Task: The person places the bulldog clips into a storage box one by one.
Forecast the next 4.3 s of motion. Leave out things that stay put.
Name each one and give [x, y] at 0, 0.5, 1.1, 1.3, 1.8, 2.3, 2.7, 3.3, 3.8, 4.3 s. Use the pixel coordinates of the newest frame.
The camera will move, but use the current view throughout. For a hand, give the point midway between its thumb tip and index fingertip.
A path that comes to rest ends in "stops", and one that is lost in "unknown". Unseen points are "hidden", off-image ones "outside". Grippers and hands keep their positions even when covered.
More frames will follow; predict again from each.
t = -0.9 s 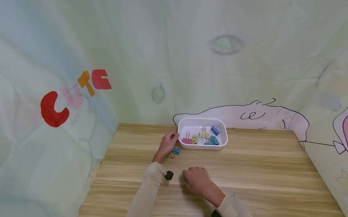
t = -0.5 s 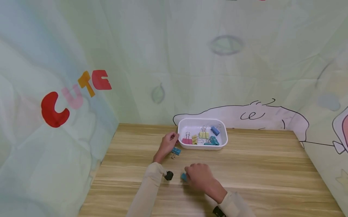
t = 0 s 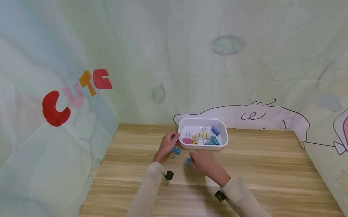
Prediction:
teal bulldog clip: [189, 162] [192, 139] [195, 129] [194, 133] [189, 131] stops
right hand: [186, 160] [189, 137] [191, 127] [190, 123] [187, 125] [184, 135] [177, 149] [170, 153] [172, 150] [176, 152]

